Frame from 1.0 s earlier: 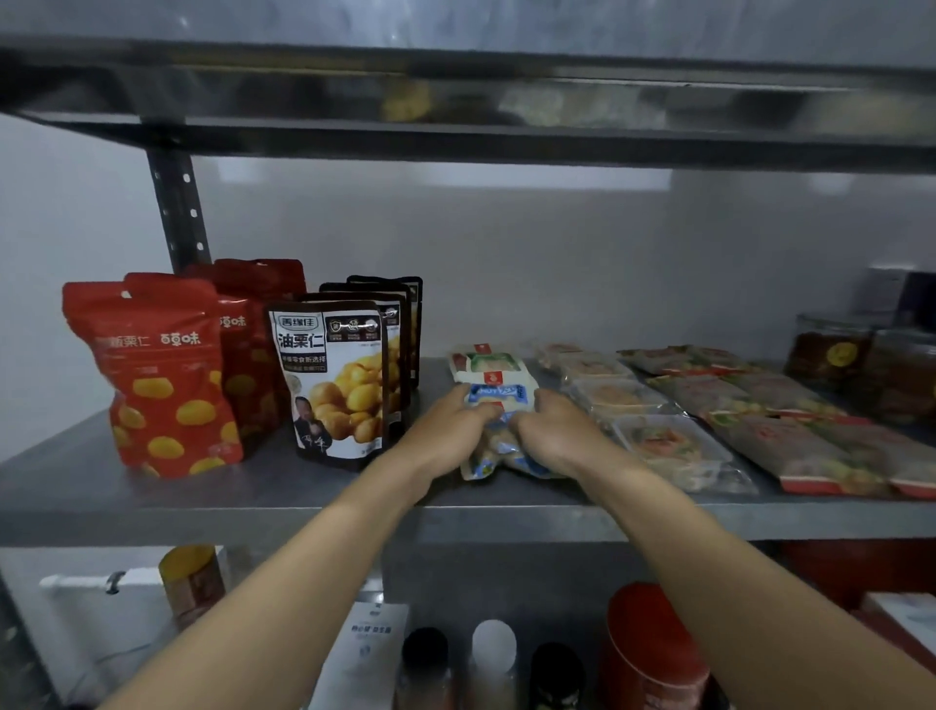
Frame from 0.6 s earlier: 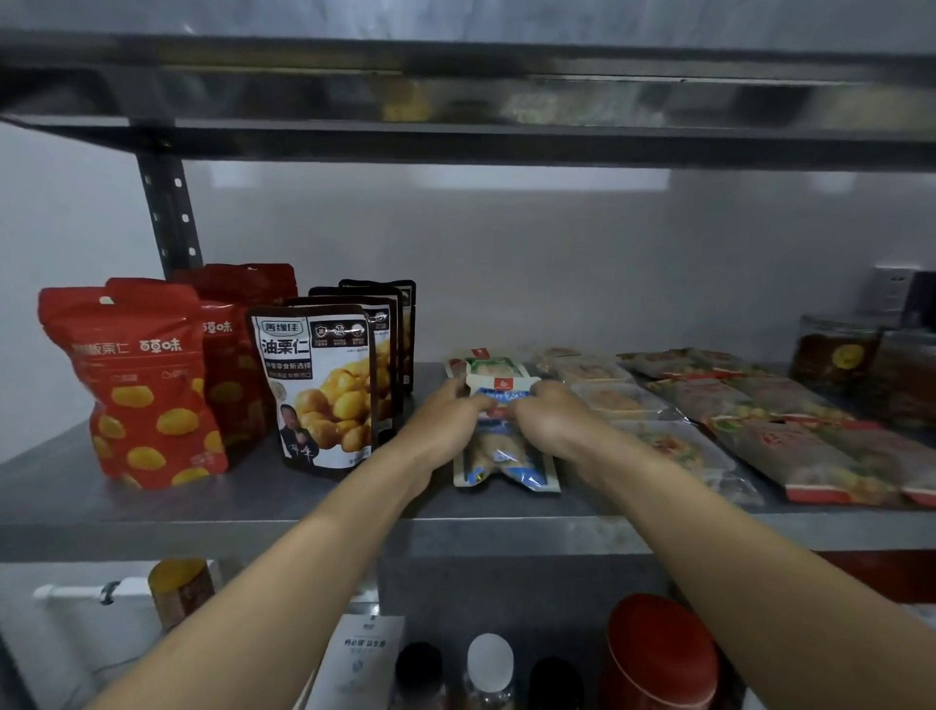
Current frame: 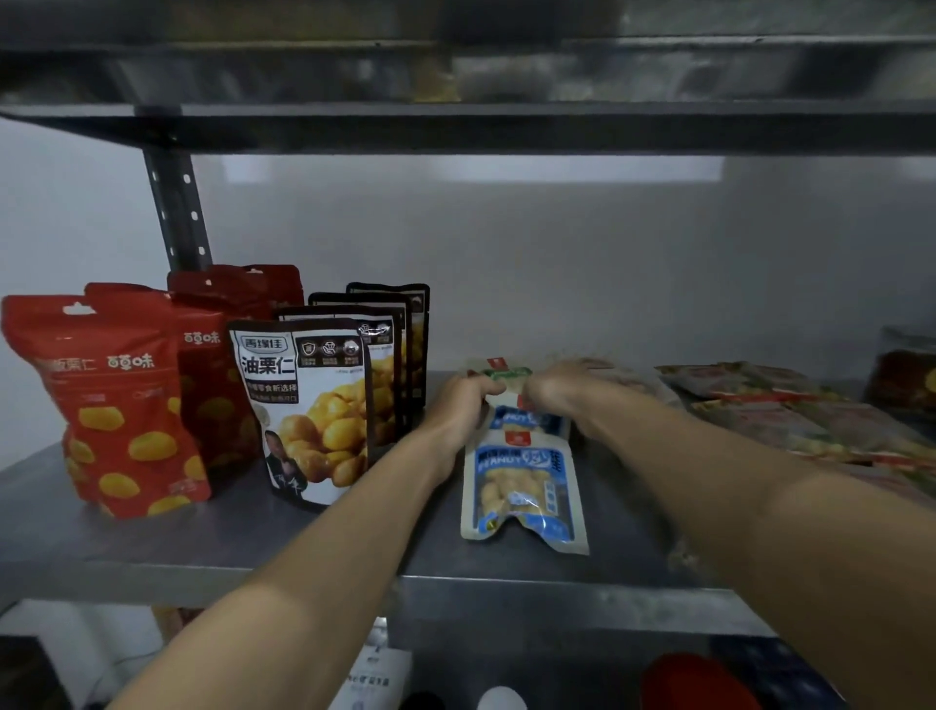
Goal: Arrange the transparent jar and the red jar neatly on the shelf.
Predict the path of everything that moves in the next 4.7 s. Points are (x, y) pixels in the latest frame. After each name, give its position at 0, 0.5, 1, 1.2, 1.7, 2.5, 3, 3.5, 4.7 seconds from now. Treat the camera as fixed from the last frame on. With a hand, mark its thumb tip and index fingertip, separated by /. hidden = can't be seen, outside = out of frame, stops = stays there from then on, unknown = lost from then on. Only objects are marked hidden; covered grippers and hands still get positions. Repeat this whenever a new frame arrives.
blue and white peanut packet: (521, 489) (521, 489) (531, 498) (530, 508) (527, 497) stops
blue and white peanut packet: (521, 419) (521, 419) (512, 431) (502, 429) (521, 429) stops
left hand: (501, 388)/(508, 393) (512, 405)/(520, 396) (518, 415)/(525, 405) (505, 430)/(503, 397) (514, 395)/(504, 373) (620, 332)/(602, 357) (607, 343)/(586, 357) (563, 307)/(555, 342) (279, 446)/(279, 435)
right hand: (531, 400)/(530, 406) (510, 398)/(513, 410) (522, 428)/(524, 437) (511, 447)/(511, 446) (531, 399)/(531, 396) (646, 372)/(651, 378) (634, 372)/(636, 374) (558, 336)/(549, 330) (354, 437)/(365, 415)

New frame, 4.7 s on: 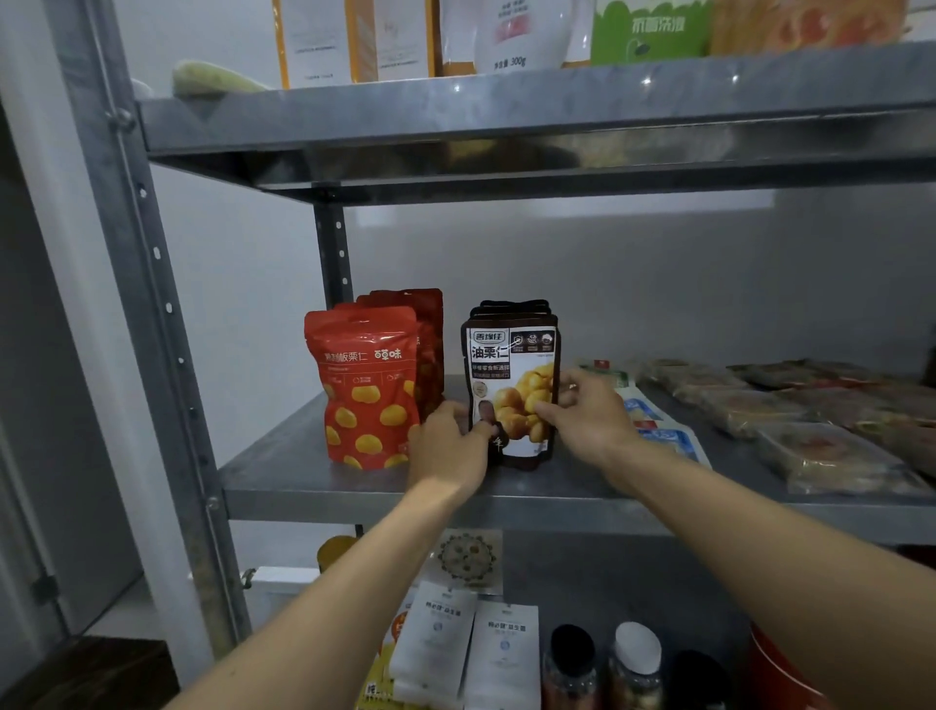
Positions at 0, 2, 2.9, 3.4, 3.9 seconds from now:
black and white chestnut pouch: (512, 391) (532, 391) stops
left hand: (484, 413)/(474, 408) (455, 327)/(453, 355) (347, 409)/(327, 405) (376, 425)/(366, 400) (367, 437)/(356, 418)
right hand: (536, 406)/(538, 392) (542, 326)/(604, 302) (382, 447)/(417, 409) (372, 438)/(412, 403) (371, 471)/(394, 417)

